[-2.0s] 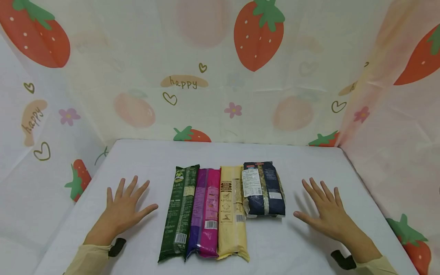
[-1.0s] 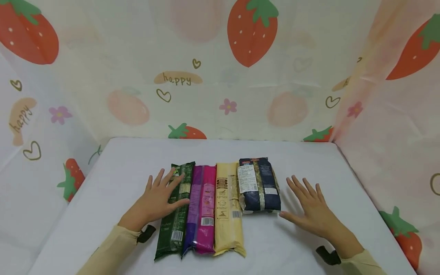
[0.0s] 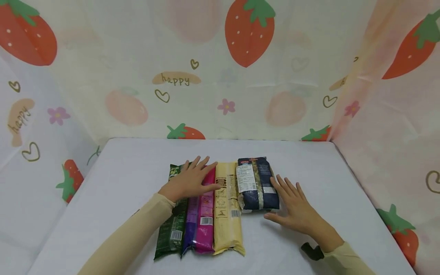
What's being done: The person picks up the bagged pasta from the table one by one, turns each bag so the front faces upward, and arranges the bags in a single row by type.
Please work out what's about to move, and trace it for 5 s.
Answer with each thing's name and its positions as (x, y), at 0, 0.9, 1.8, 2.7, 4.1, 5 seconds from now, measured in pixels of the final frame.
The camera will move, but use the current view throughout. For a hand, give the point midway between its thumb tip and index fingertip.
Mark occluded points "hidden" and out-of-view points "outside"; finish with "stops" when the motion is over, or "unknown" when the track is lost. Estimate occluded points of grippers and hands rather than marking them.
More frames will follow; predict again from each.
left hand: (217, 172) (240, 164) (241, 165) (238, 157) (238, 154) (235, 155)
right hand: (262, 192) (260, 191) (259, 190) (261, 188) (261, 183) (259, 182)

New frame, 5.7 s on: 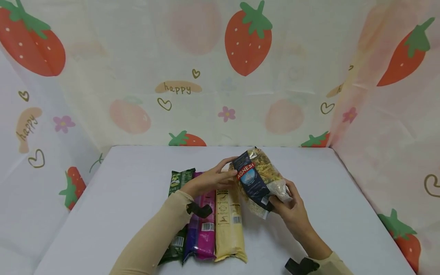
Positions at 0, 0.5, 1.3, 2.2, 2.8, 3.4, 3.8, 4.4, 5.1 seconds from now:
dark blue and clear Agnesi short pasta bag: (260, 181) (256, 181) (262, 180) (281, 169) (287, 165) stops
left hand: (233, 162) (231, 165) (239, 162) (259, 160) (267, 161) (268, 163) (264, 166) (245, 166) (225, 165)
right hand: (266, 185) (265, 183) (269, 187) (287, 174) (293, 168) (293, 169) (294, 170) (280, 173) (248, 188)

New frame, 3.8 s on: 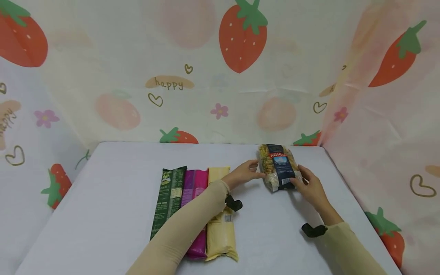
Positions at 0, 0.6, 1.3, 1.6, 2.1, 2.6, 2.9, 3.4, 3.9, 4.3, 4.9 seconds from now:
yellow spaghetti bag: (221, 212) (221, 212) (221, 212) (221, 212) (221, 212) (220, 212) (221, 212) (222, 212) (224, 210) (225, 204) (233, 199)
left hand: (257, 164) (238, 165) (217, 164) (214, 166) (214, 171) (215, 174) (216, 175) (217, 176) (215, 168) (216, 167) (218, 164)
right hand: (286, 168) (272, 172) (240, 186) (230, 194) (218, 213) (215, 226) (214, 225) (217, 223) (222, 221) (225, 214) (234, 204)

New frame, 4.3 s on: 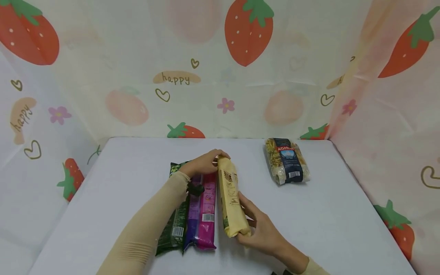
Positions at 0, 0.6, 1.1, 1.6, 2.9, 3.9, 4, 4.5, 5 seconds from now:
yellow spaghetti bag: (232, 197) (240, 192) (241, 185) (239, 185) (205, 184) (168, 176) (165, 175) (157, 173) (155, 174)
left hand: (223, 161) (225, 159) (225, 152) (219, 153) (193, 146) (167, 140) (165, 139) (157, 139) (155, 142)
right hand: (232, 207) (241, 197) (245, 192) (243, 195) (211, 197) (172, 186) (170, 185) (161, 182) (160, 183)

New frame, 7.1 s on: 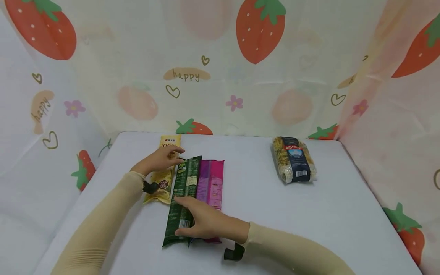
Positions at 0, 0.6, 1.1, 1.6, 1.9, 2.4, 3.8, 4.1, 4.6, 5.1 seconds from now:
dark green spaghetti bag: (183, 201) (183, 201) (183, 201) (183, 201) (183, 201) (186, 188) (195, 179) stops
left hand: (184, 155) (187, 163) (187, 164) (187, 164) (188, 164) (191, 152) (192, 148) (190, 146) (187, 147) (186, 146)
right hand: (175, 209) (179, 217) (177, 217) (177, 216) (175, 216) (177, 206) (191, 194) (195, 191) (200, 191) (203, 192)

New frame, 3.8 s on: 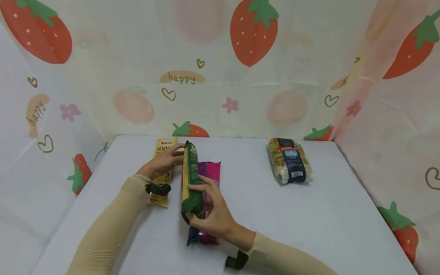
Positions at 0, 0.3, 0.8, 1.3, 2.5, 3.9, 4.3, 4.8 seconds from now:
dark green spaghetti bag: (191, 181) (194, 180) (195, 180) (194, 181) (183, 178) (183, 171) stops
left hand: (188, 150) (187, 148) (184, 149) (183, 148) (184, 144) stops
right hand: (188, 195) (191, 193) (196, 192) (199, 193) (186, 190) (184, 180) (184, 180) (184, 192)

